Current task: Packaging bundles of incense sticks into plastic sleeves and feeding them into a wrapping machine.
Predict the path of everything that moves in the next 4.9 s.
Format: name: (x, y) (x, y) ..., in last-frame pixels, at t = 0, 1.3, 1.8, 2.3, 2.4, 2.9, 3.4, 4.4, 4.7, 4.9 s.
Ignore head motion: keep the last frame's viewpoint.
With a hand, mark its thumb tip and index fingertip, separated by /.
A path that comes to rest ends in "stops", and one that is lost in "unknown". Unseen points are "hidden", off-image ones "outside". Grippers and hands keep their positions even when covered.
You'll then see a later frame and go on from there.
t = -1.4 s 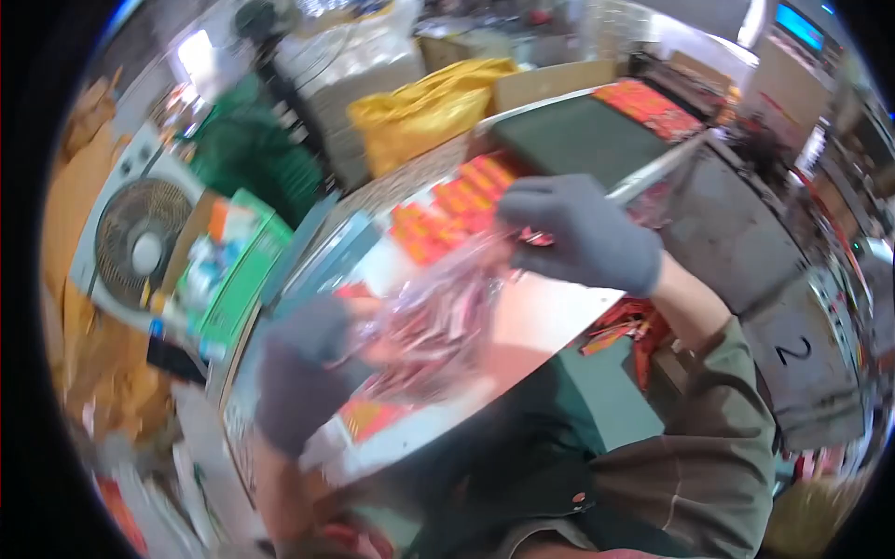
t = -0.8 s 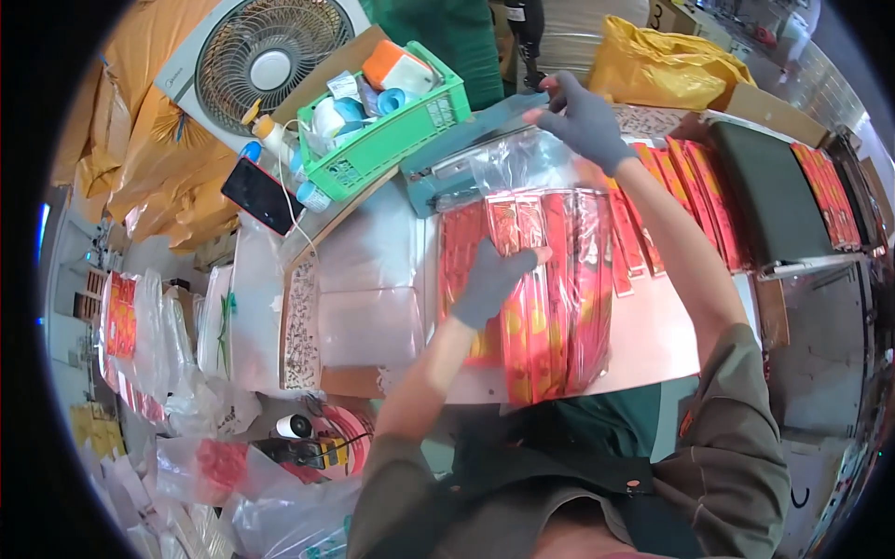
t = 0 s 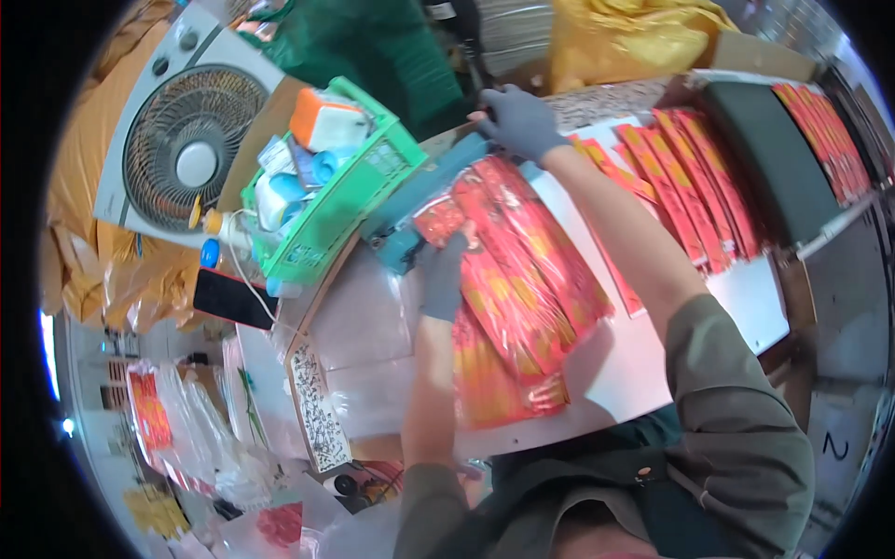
bagged bundle of red incense packets: (520, 266) (534, 300) stops
bundle of red incense packets: (674, 189) (668, 186) (737, 341) (607, 452) (599, 446) (561, 464) (560, 461) (568, 457) (569, 457) (563, 454)
clear plastic sleeve: hidden hidden hidden hidden hidden hidden (392, 371) (381, 380) (384, 381) (376, 389)
left hand: (470, 226)/(468, 223) (559, 205)/(572, 186) (737, 379)/(722, 311) (650, 422)/(634, 364) (627, 430)/(612, 372) (545, 441)/(536, 408) (364, 393)/(359, 387) (358, 402)/(355, 396) (359, 401)/(353, 395) (365, 405)/(358, 402)
right hand: (473, 118)/(487, 110) (731, 289)/(740, 157) (749, 351)/(749, 299) (655, 374)/(594, 303) (623, 366)/(577, 326) (549, 398)/(553, 389) (551, 385)/(549, 379) (556, 379)/(552, 371) (559, 379)/(554, 371) (554, 379)/(547, 375)

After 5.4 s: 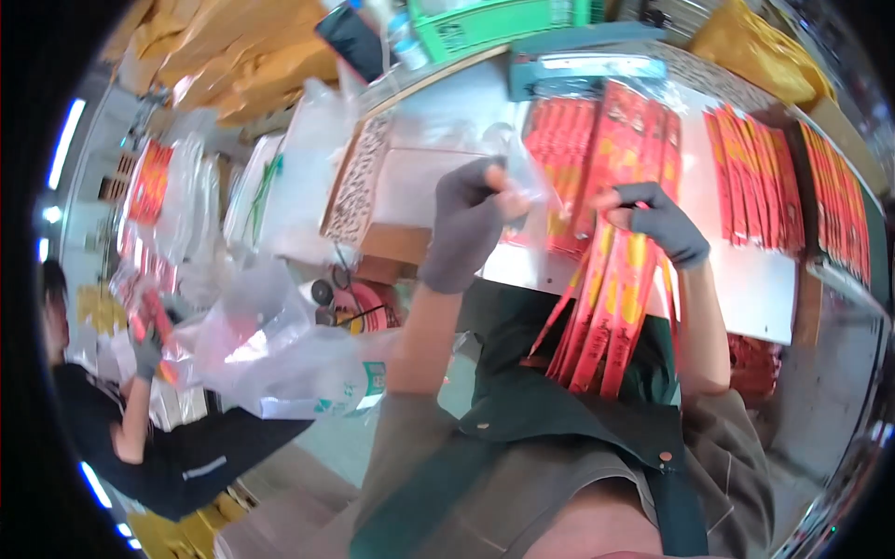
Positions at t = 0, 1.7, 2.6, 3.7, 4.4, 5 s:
bagged bundle of red incense packets: (632, 151) (632, 151) (632, 151) (632, 151) (649, 227) (256, 168)
bundle of red incense packets: (610, 300) (734, 237) (734, 180) (615, 154) (632, 211) (230, 180)
clear plastic sleeve: (515, 170) (726, 229) (738, 155) (615, 151) (635, 198) (228, 175)
teal heat sealer: (587, 63) (587, 63) (587, 63) (567, 56) (589, 66) (589, 66)
left hand: (513, 189)/(512, 199) (725, 193)/(712, 205) (739, 216)/(718, 138) (597, 92)/(594, 97) (649, 186)/(639, 158) (231, 376)/(229, 367)
right hand: (615, 221)/(599, 204) (757, 287)/(759, 269) (771, 65)/(775, 79) (650, 63)/(662, 37) (684, 215)/(653, 200) (236, 136)/(232, 119)

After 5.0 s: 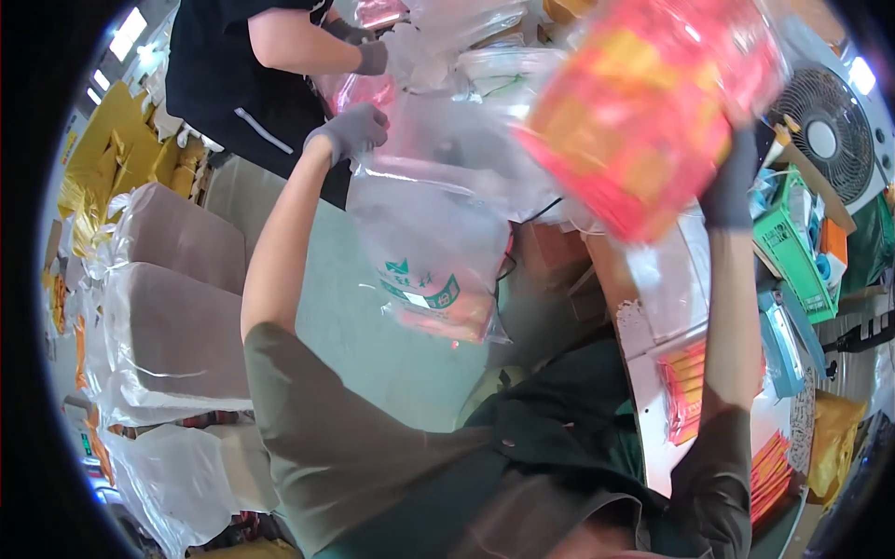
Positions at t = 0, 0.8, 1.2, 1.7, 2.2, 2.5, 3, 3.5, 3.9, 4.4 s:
bundle of red incense packets: (769, 475) (769, 475) (769, 475) (741, 482) (677, 490) (737, 489) (751, 506) (675, 488) (683, 469) (677, 473)
clear plastic sleeve: hidden hidden hidden hidden hidden hidden hidden hidden (648, 276) (722, 307)
large clear bag with green logo: (434, 224) (457, 229) (467, 241) stops
left hand: (374, 146)/(377, 136) (350, 139)/(320, 102) (697, 422)/(728, 398) (759, 443)/(757, 428) (680, 504)/(684, 490) (709, 512)/(748, 466) (720, 528)/(783, 482) (688, 473)/(704, 450) (630, 256)/(633, 244) (697, 323)/(689, 323)
right hand: (708, 115)/(701, 89) (492, 231)/(485, 224) (769, 430)/(780, 428) (754, 497)/(755, 503) (650, 515)/(663, 502) (680, 513)/(710, 510) (731, 522)/(758, 527) (712, 458)/(707, 448) (711, 435)/(704, 433) (711, 437)/(705, 432)

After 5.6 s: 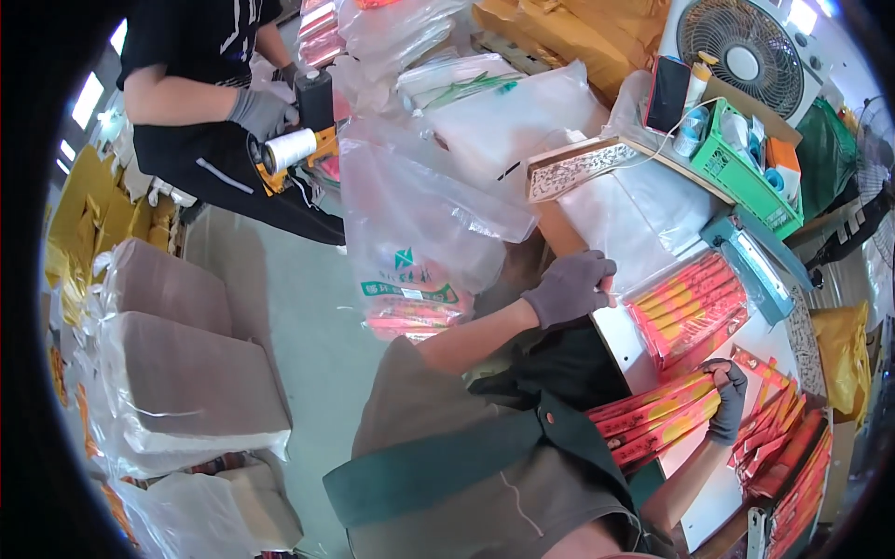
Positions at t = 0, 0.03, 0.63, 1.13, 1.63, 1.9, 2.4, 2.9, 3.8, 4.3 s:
bundle of red incense packets: (657, 416) (659, 418) (653, 419) (650, 408) (659, 426) (662, 416) (664, 431) (761, 431) (739, 353) (729, 319)
clear plastic sleeve: (622, 238) (626, 239) (645, 231) (664, 268) (693, 309) (688, 328) (684, 401) (761, 431) (746, 345) (730, 316)
left hand: (605, 295)/(601, 287) (609, 296)/(605, 287) (655, 294)/(649, 287) (690, 341)/(687, 338) (706, 403)/(704, 393) (681, 403)/(679, 387) (647, 443)/(639, 421) (765, 377)/(761, 370) (756, 343)/(760, 336) (744, 284)/(741, 286)
right hand: (717, 372)/(709, 374) (718, 372)/(710, 373) (720, 369)/(713, 368) (707, 354)/(706, 348) (724, 388)/(727, 360) (725, 399)/(718, 372) (699, 457)/(692, 428) (755, 478)/(773, 462) (809, 287)/(817, 294) (793, 278)/(799, 280)

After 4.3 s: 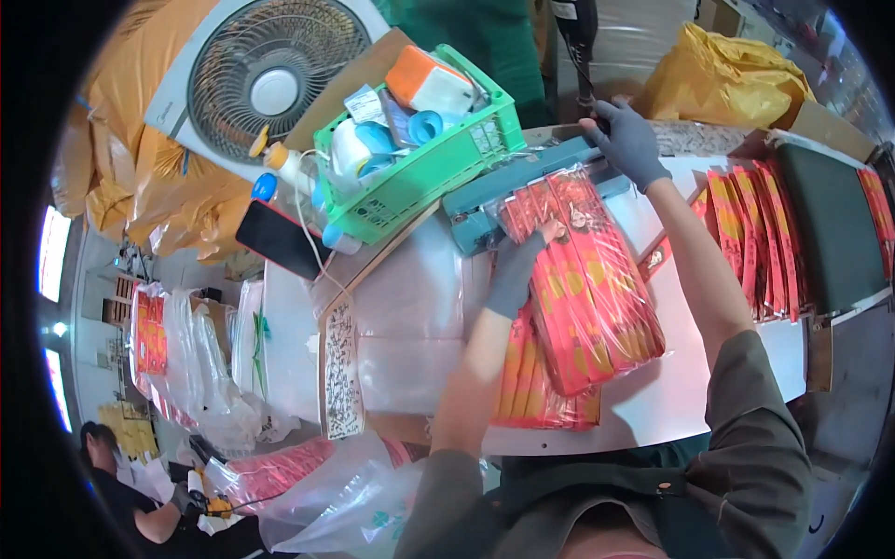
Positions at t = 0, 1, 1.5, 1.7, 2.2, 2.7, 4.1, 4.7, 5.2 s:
bundle of red incense packets: (580, 282) (536, 319) stops
bundle of red incense packets: (744, 238) (719, 236) (663, 406) (671, 379) (760, 389) (628, 465) (596, 481) (634, 416) (716, 510)
clear plastic sleeve: (578, 277) (537, 313) stops
clear plastic sleeve: hidden hidden hidden hidden hidden hidden (489, 391) (630, 384) (730, 416)
left hand: (551, 227)/(553, 222) (615, 188)/(636, 189) (654, 417)/(650, 383) (657, 432)/(663, 392) (729, 460)/(740, 370) (648, 403)/(654, 379) (573, 419)/(574, 411) (589, 489)/(582, 484) (734, 423)/(731, 404)
right hand: (585, 122)/(593, 109) (740, 212)/(750, 210) (690, 433)/(701, 382) (679, 451)/(711, 382) (741, 449)/(828, 311) (659, 391)/(643, 362) (584, 401)/(565, 365) (638, 465)/(640, 438) (840, 389)/(837, 386)

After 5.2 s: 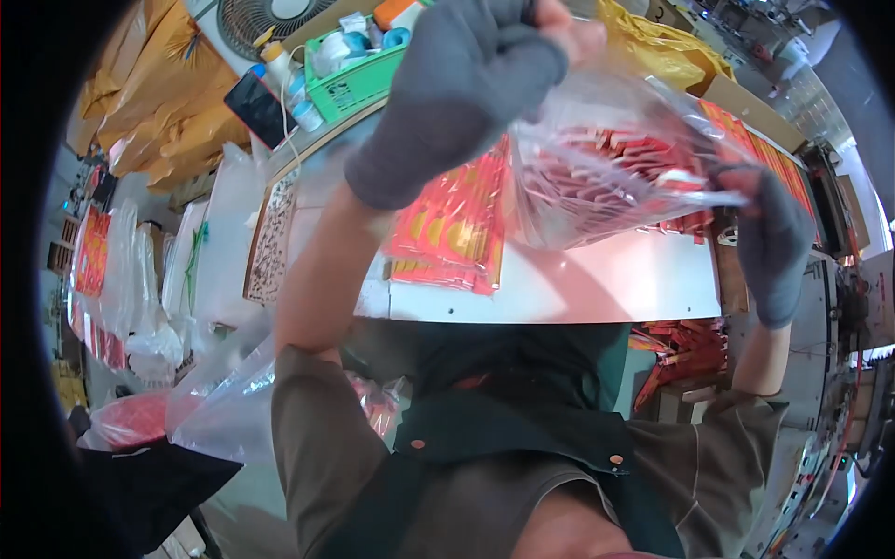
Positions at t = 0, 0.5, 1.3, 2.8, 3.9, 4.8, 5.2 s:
bundle of red incense packets: (450, 210) (450, 210) (450, 210) (443, 283) hidden hidden hidden
bundle of red incense packets: (608, 179) (587, 220) (501, 165) (413, 286) hidden hidden hidden
clear plastic sleeve: (450, 210) (450, 210) (450, 210) (441, 277) hidden hidden hidden
clear plastic sleeve: (608, 161) (594, 209) (501, 160) (409, 272) hidden hidden hidden
large clear bag with green logo: (231, 405) (231, 405) (231, 405) (231, 405) (222, 454) hidden hidden
left hand: (570, 64)/(571, 71) (580, 153)/(602, 117) (478, 103)/(481, 104) (271, 289)/(269, 283) (186, 487)/(163, 467) (373, 218)/(379, 170) (572, 153)/(573, 144)
right hand: (737, 197)/(731, 189) (631, 186)/(621, 150) (516, 52)/(525, 47) (457, 248)/(436, 246) (289, 432)/(285, 424) (635, 159)/(620, 148) (666, 154)/(673, 136)

